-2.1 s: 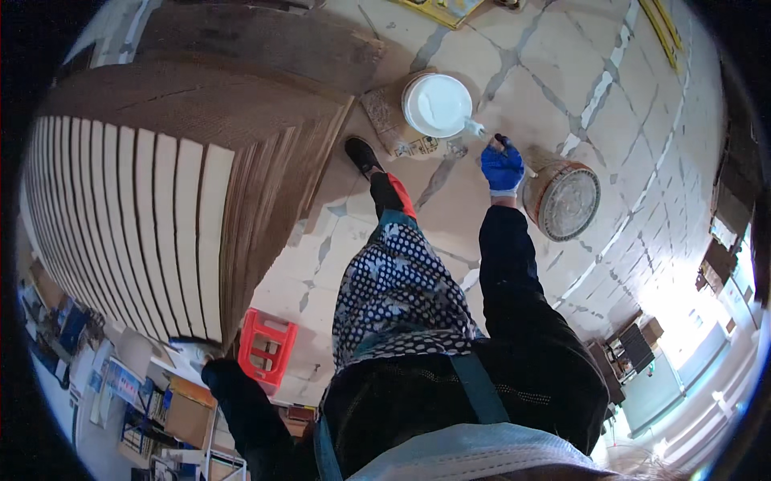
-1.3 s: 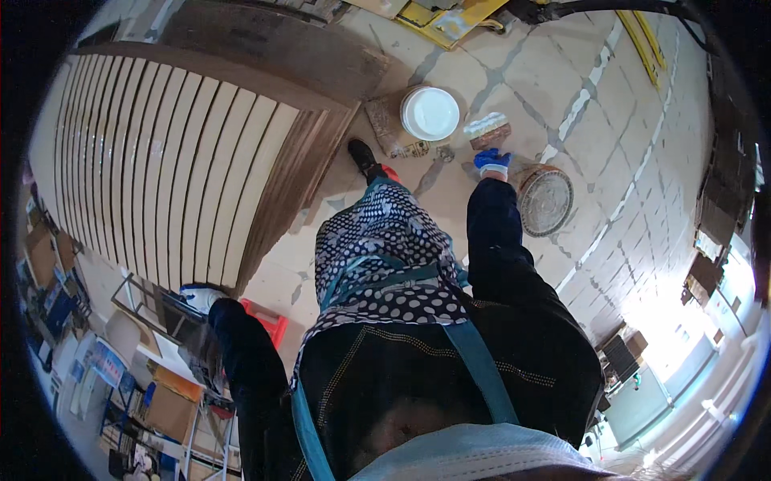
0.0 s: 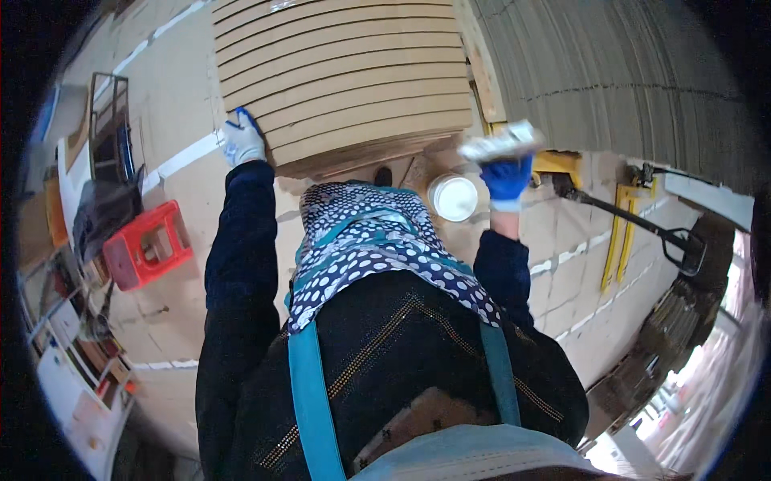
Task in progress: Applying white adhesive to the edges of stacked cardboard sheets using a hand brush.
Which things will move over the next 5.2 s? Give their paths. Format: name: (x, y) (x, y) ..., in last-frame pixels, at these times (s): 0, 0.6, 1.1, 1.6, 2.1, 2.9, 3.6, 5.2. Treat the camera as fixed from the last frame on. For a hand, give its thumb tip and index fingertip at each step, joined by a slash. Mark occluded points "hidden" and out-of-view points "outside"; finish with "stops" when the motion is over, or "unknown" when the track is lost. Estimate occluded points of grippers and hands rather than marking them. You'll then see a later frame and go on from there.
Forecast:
wide wooden-handled glue brush: (501, 147) (342, 115) (327, 27) outside (311, 10) (360, 47) (397, 76) (374, 63)
left hand: (241, 109)/(238, 127) (253, 108)/(243, 125) (254, 111)/(243, 127) (252, 114)/(243, 129) (253, 115)/(243, 130) (249, 119)/(241, 134) stops
right hand: (524, 156)/(509, 137) (325, 92)/(346, 95) (321, 10)/(338, 13) outside outside (355, 32)/(361, 27) (402, 62)/(400, 57) (368, 36)/(371, 32)

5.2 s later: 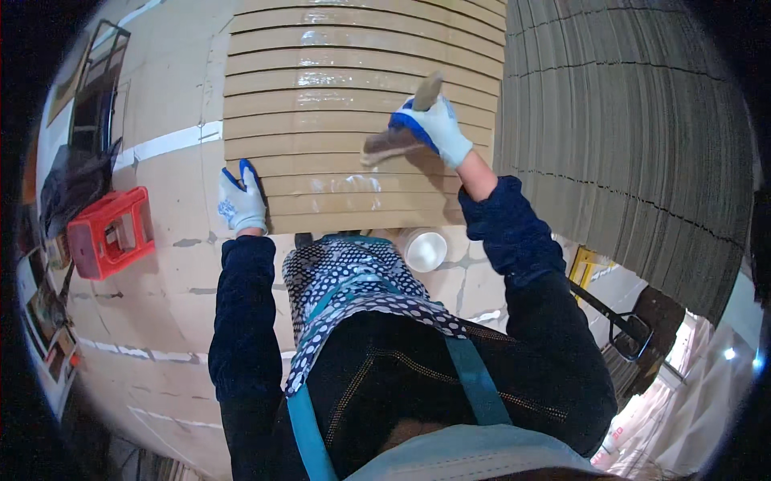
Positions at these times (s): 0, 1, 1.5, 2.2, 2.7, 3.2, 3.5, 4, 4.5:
wide wooden-handled glue brush: (398, 135) (340, 133) (319, 217) (340, 198) (406, 152) (429, 194) (443, 161) (411, 199) hidden
left hand: (248, 165)/(227, 171) (257, 154)/(241, 167) (258, 150)/(241, 163) (254, 147)/(238, 162) (249, 149)/(235, 160) (247, 150)/(234, 162) (246, 152)/(234, 163) stops
right hand: (400, 101)/(405, 97) (332, 114)/(341, 114) (321, 219)/(321, 212) (341, 206)/(343, 196) (412, 169)/(415, 164) (439, 198)/(450, 177) (458, 160)/(456, 143) (422, 192)/(420, 178) (433, 16)/(434, 5)

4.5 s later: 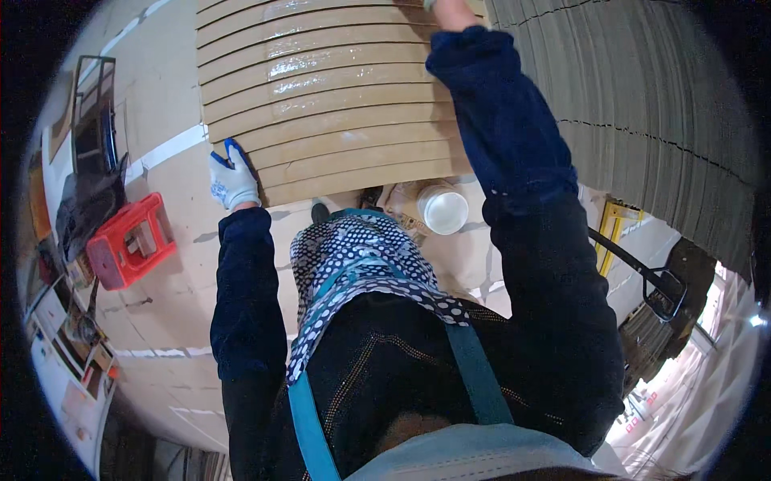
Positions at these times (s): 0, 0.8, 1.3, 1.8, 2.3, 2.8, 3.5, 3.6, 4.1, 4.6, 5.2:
wide wooden-handled glue brush: hidden hidden (360, 226) (448, 261) (458, 164) (460, 147) stops
fanned stack of brown cardboard sheets: (337, 90) (337, 90) (337, 90) (337, 90) (337, 90) (353, 98) (339, 99) (339, 102) (341, 96) (346, 94) (335, 93)
left hand: (232, 142)/(226, 157) (239, 141)/(228, 155) (238, 132)/(230, 149) (238, 188)/(243, 185) (238, 177)/(242, 187) (218, 180)/(220, 184) (220, 174)/(225, 182) (221, 172)/(225, 181) (211, 175)/(213, 192) (239, 196)/(232, 189) (227, 168)/(229, 180)
right hand: outside outside (374, 166)/(374, 153) (423, 195)/(423, 183) (476, 122)/(494, 119) (493, 138)/(482, 143) (473, 128)/(471, 138) (477, 128)/(472, 137) (486, 132)/(486, 141) (474, 150)/(473, 142) (469, 131)/(469, 142)

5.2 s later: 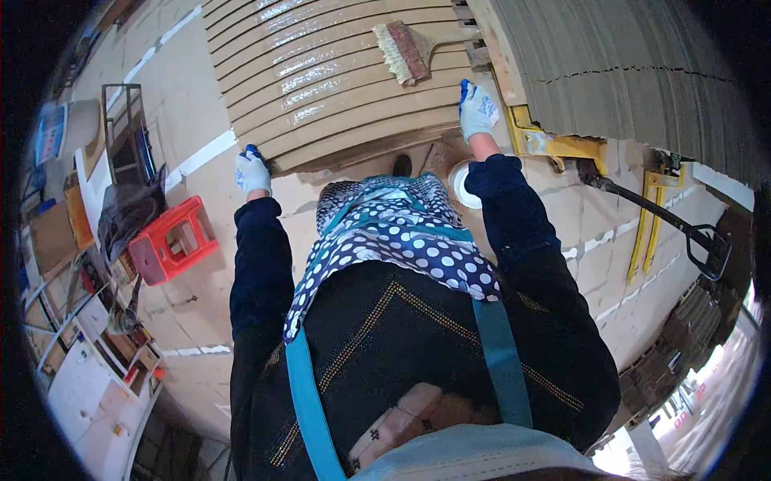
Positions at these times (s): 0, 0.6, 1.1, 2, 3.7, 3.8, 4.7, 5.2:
left hand: (250, 145)/(254, 157) (263, 150)/(256, 169) (248, 159)/(251, 165) (249, 155)/(256, 173) (266, 153)/(263, 173) (255, 154)/(258, 181) (254, 154)/(258, 162) (255, 147)/(254, 158)
right hand: (465, 82)/(471, 96) (461, 95)/(472, 107) (472, 94)/(471, 101) (476, 89)/(481, 102) (460, 96)/(476, 108) (469, 92)/(482, 111) (466, 90)/(469, 101) (463, 83)/(469, 97)

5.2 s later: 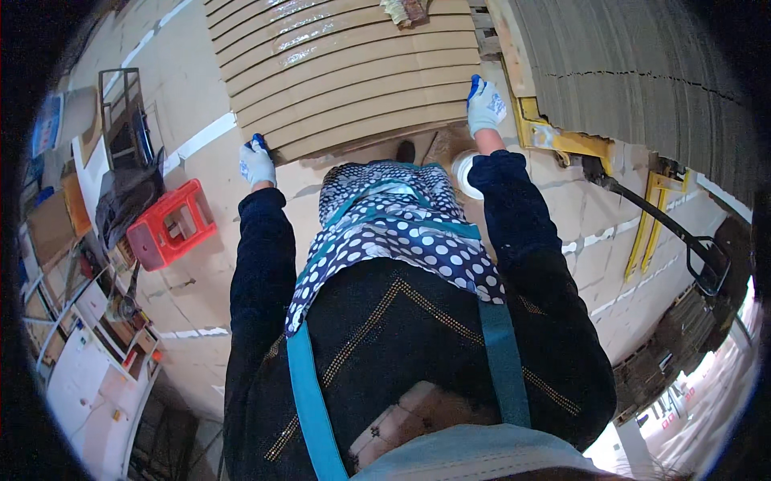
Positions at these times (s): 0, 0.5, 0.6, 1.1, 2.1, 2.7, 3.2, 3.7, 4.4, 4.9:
wide wooden-handled glue brush: (412, 8) (412, 8) (412, 8) (412, 8) (412, 8) (412, 8) outside outside outside (471, 119)
fanned stack of brown cardboard sheets: (347, 67) (347, 65) (347, 65) (346, 66) (338, 48) (339, 30) stops
left hand: (256, 135)/(255, 146) (242, 116)/(246, 119) (241, 114)/(250, 110) (246, 125)/(247, 120) (230, 86)/(229, 82) (240, 98)/(245, 111) (246, 95)/(251, 114) (252, 98)/(253, 114) (246, 99)/(249, 115) (235, 91)/(237, 101)
right hand: (476, 76)/(480, 90) (483, 55)/(494, 58) (463, 52)/(475, 57) (465, 58)/(476, 57) (458, 13)/(467, 13) outside (394, 4)/outside outside outside (496, 126)/(492, 113)

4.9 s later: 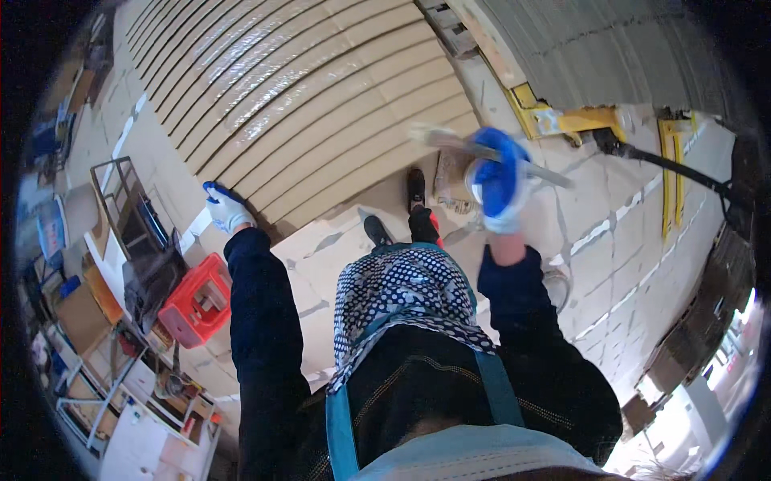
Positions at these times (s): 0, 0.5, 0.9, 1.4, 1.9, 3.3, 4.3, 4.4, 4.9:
wide wooden-handled glue brush: (467, 147) (491, 204) (485, 181) (476, 182) (499, 208) (526, 213) (525, 193) (529, 188) (322, 161)
left hand: (208, 184)/(216, 190) (195, 206)/(184, 187) (166, 186)/(164, 193) (173, 181)/(169, 189) (204, 199)/(185, 181) (177, 179)/(174, 189) (203, 172)/(207, 183) (206, 169)/(214, 181) (220, 165)/(225, 178)
right hand: (498, 151)/(490, 136) (510, 209)/(499, 205) (495, 178)/(492, 180) (485, 181)/(484, 182) (505, 210)/(509, 207) (537, 226)/(532, 216) (514, 211)/(512, 197) (514, 210)/(518, 196) (316, 174)/(310, 161)

